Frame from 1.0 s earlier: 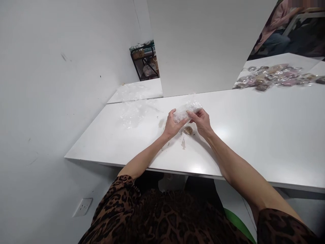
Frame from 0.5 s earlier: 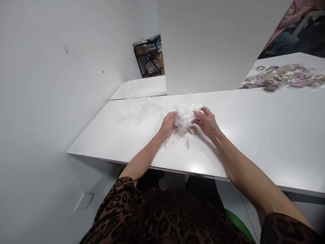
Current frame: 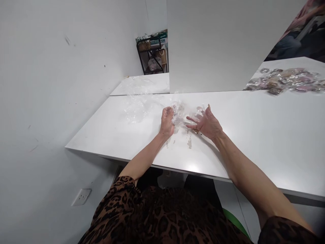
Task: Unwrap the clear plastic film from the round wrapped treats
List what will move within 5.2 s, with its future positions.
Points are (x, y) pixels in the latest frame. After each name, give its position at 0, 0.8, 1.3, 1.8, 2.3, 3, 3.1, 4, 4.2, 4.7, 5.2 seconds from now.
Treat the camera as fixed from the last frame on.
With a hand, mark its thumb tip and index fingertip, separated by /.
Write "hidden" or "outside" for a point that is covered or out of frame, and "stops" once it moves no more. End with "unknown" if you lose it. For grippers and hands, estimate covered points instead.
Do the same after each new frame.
clear plastic film: (183, 115) (188, 123) (199, 120) (189, 124) (190, 110) (184, 119) (183, 121) (194, 103) (193, 106) (201, 112) (196, 109)
round brownish treat: hidden hidden (176, 111) (196, 110) (197, 110) (193, 114) (193, 113) (209, 109) (199, 110) (203, 110) (200, 115)
left hand: (173, 108)/(171, 110) (190, 116)/(190, 117) (170, 108)/(180, 111) (182, 109)/(192, 112) (172, 103)/(184, 101) (163, 100)/(177, 95) (162, 100)/(175, 95) (167, 82)/(181, 81) (161, 87)/(172, 91) (199, 116)/(193, 119) (180, 107)/(181, 106)
right hand: (206, 105)/(196, 106) (199, 109)/(193, 113) (234, 103)/(237, 104) (197, 115)/(197, 108) (195, 116)/(200, 103) (191, 117)/(190, 111) (192, 117)/(192, 110) (206, 110)/(210, 105) (216, 104)/(220, 100) (215, 105)/(223, 102) (214, 104)/(220, 106)

